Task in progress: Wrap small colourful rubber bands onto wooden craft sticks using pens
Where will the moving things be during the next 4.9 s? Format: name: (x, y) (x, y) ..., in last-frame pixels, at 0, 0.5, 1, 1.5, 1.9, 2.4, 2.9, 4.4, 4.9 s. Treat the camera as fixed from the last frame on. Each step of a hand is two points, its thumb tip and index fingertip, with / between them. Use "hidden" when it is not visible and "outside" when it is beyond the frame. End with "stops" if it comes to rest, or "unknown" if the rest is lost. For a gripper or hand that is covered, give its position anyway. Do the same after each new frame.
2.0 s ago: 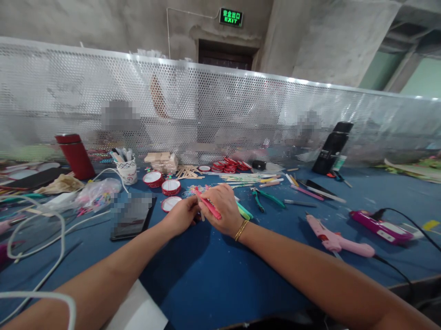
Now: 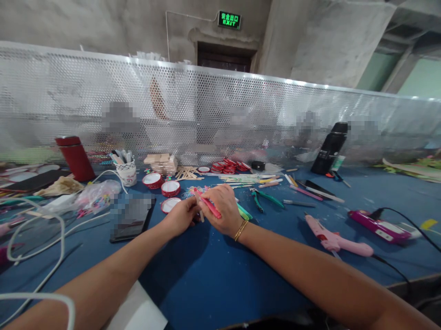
left hand: (207, 207)/(206, 207) (207, 207)/(206, 206) (205, 207)/(206, 206) (205, 207)/(206, 207) (204, 207)/(206, 207) (206, 207)/(205, 207) (205, 207)/(205, 207) (204, 209)/(200, 216) (190, 241)/(190, 246)

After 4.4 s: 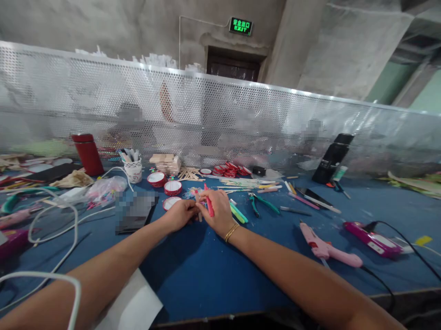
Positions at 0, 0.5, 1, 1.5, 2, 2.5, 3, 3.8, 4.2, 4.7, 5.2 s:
pink pen: (209, 202) (211, 200) (211, 200) (211, 200) (215, 198) (221, 197) (217, 202) (212, 205) stops
white paper tissue: (135, 305) (135, 305) (118, 276) (103, 277) (123, 272) stops
left hand: (203, 210)/(199, 215) (188, 237)/(188, 242) (148, 307)/(166, 280) (173, 240)/(163, 226) (201, 214)/(203, 208) (212, 209)/(207, 214) (207, 209)/(206, 208) stops
right hand: (200, 204)/(200, 197) (200, 202)/(202, 195) (200, 202)/(202, 194) (201, 202)/(203, 195) (204, 202)/(208, 192) (216, 191)/(210, 185) (211, 197)/(210, 197) (206, 200)/(206, 202) stops

